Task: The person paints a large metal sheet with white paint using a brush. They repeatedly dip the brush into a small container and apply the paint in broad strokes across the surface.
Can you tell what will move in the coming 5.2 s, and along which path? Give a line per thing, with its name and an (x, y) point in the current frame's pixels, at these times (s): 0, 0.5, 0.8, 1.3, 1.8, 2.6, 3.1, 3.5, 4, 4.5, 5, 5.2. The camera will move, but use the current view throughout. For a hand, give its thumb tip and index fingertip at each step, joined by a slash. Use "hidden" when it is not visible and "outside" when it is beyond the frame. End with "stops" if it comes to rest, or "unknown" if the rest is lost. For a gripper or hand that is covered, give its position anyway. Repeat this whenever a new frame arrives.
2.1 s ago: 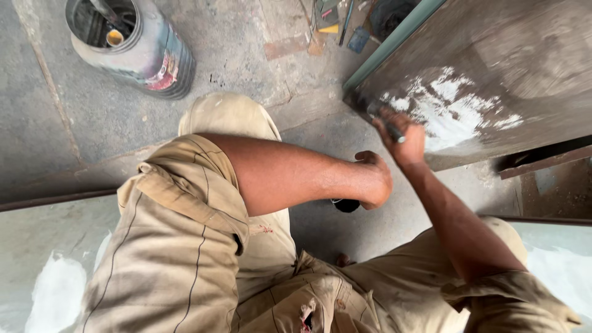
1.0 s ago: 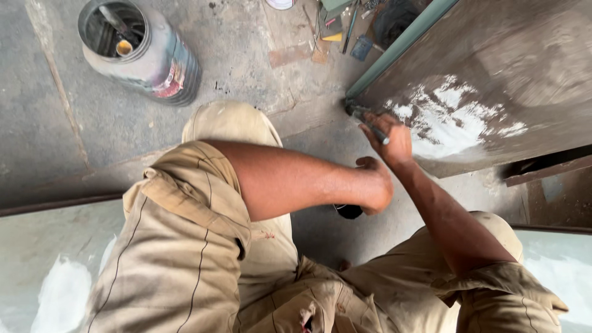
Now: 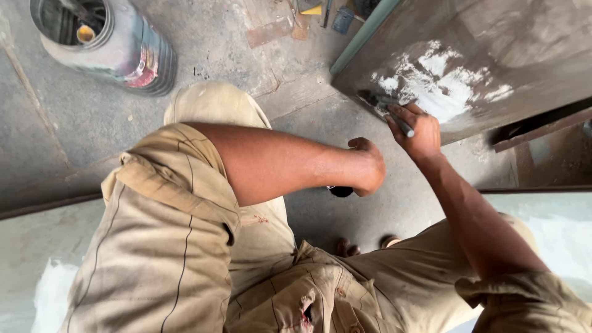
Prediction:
paintbrush with grey handle: (386, 108) (382, 98) (383, 91) (400, 81) (402, 99) (455, 90) (430, 116) (411, 116) (416, 90) (410, 88) (392, 87) (382, 94)
left hand: (356, 183)/(357, 173) (349, 202)/(359, 189) (352, 206)/(371, 183) (352, 209)/(367, 189) (358, 192)/(364, 171) (362, 215)/(363, 191) (356, 213)/(354, 191) (350, 211)/(348, 191) (354, 206)/(352, 186) stops
right hand: (388, 119)/(390, 108) (381, 107)/(384, 98) (378, 101)/(381, 92) (394, 92)/(399, 77) (398, 102)/(404, 92) (454, 125)/(445, 112) (427, 133)/(424, 126) (416, 134)/(411, 125) (415, 111)/(412, 106) (406, 107)/(405, 102) (398, 101)/(391, 100) (386, 113)/(376, 105)

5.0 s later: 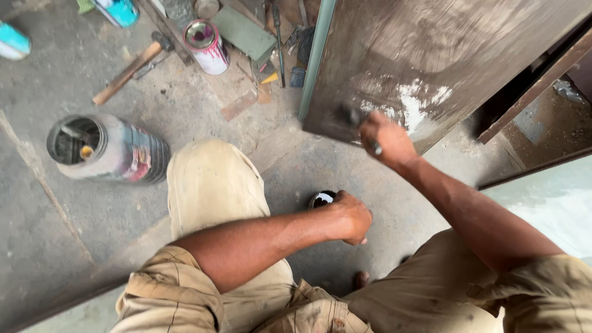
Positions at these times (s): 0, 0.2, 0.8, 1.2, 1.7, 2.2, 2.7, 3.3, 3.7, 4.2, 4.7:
paintbrush with grey handle: (359, 124) (352, 132) (409, 126) (430, 124) (447, 126) (424, 150) (433, 113) (381, 135) (384, 139) (405, 156) (389, 158)
right hand: (369, 134)/(363, 135) (362, 148)/(350, 143) (414, 141)/(404, 140) (436, 142)/(430, 142) (450, 148)/(444, 143) (436, 160)/(428, 157) (430, 136)/(432, 136) (390, 150)/(387, 146) (393, 162)/(386, 155) (414, 171)/(406, 167) (394, 173)/(387, 167)

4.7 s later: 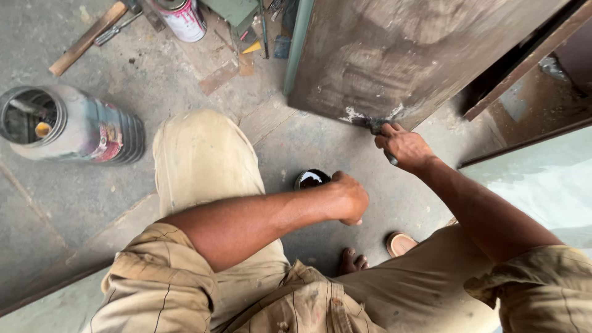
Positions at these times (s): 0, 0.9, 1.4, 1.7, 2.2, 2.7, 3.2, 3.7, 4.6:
paintbrush with grey handle: (381, 133) (374, 129) (366, 131) (361, 129) (370, 72) (345, 121) (341, 110) (447, 60) (425, 110)
left hand: (357, 222)/(350, 206) (358, 222)/(354, 207) (356, 222)/(353, 207) (361, 225)/(354, 206) (359, 231)/(353, 215) (361, 224)/(354, 208) (365, 226)/(357, 211) (353, 235)/(347, 217) (353, 233)/(344, 215)
right hand: (386, 148)/(379, 143) (383, 148)/(376, 144) (374, 146)/(365, 140) (369, 144)/(361, 139) (376, 105)/(371, 101) (352, 125)/(344, 122) (350, 130)/(345, 125) (446, 71)/(442, 74) (431, 124)/(428, 124)

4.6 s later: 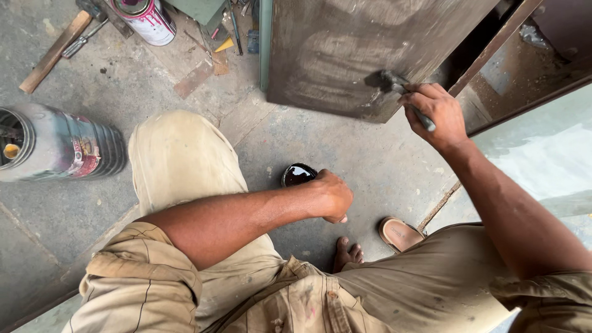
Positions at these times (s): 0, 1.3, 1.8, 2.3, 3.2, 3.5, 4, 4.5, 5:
paintbrush with grey handle: (401, 91) (417, 78) (389, 105) (387, 103) (359, 123) (376, 126) (378, 103) (365, 121) (376, 100)
left hand: (343, 222)/(333, 205) (337, 228)/(332, 208) (320, 224)/(317, 201) (320, 225)/(317, 200) (317, 226)/(314, 202) (317, 225)/(315, 199) (314, 214)/(310, 191) (314, 210)/(308, 188) (318, 214)/(313, 190)
right hand: (409, 104)/(407, 104) (421, 80)/(416, 76) (381, 92)/(389, 86) (369, 107)/(375, 102) (357, 114)/(358, 112) (366, 113)/(368, 110) (364, 108)/(369, 105) (350, 118)/(352, 113) (365, 110)/(371, 104)

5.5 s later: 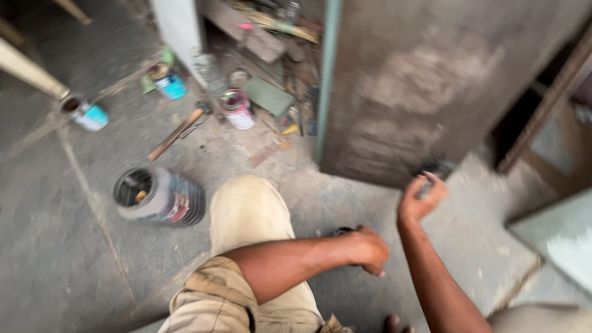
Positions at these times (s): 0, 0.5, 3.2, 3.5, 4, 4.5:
paintbrush with grey handle: (431, 180) (483, 147) (375, 74) (370, 35) (440, 152) (492, 182)
brown painted metal panel: (421, 83) (421, 83) outside outside outside hidden
grey metal panel with white patches: (548, 100) (548, 100) (548, 100) (548, 100) (548, 100) outside
left hand: (382, 277)/(371, 261) (378, 111)/(387, 104) outside (238, 91)/(229, 72) (412, 29)/(417, 19) outside
right hand: (417, 169)/(421, 165) (498, 136)/(506, 143) (360, 23)/(365, 34) outside (430, 152)/(426, 142) (454, 167)/(445, 154)

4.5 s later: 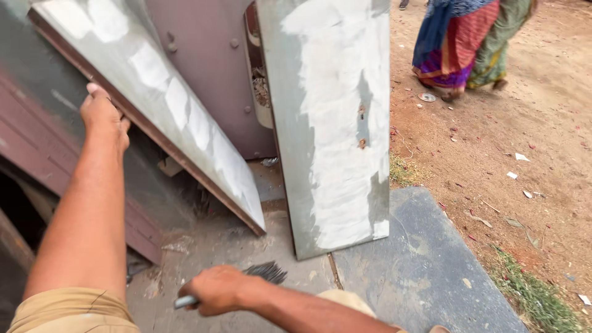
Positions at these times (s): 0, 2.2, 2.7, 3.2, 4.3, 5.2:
paintbrush with grey handle: (236, 283) (213, 286) outside outside outside (158, 324)
grey metal panel with white patches: (162, 97) (74, 291) outside stops
left hand: (86, 76)/(107, 80) outside outside outside outside outside
right hand: (199, 309)/(185, 306) (194, 298)/(216, 283) (166, 315)/outside (172, 311)/(198, 330) (169, 309)/(180, 321) (147, 293)/(162, 309)

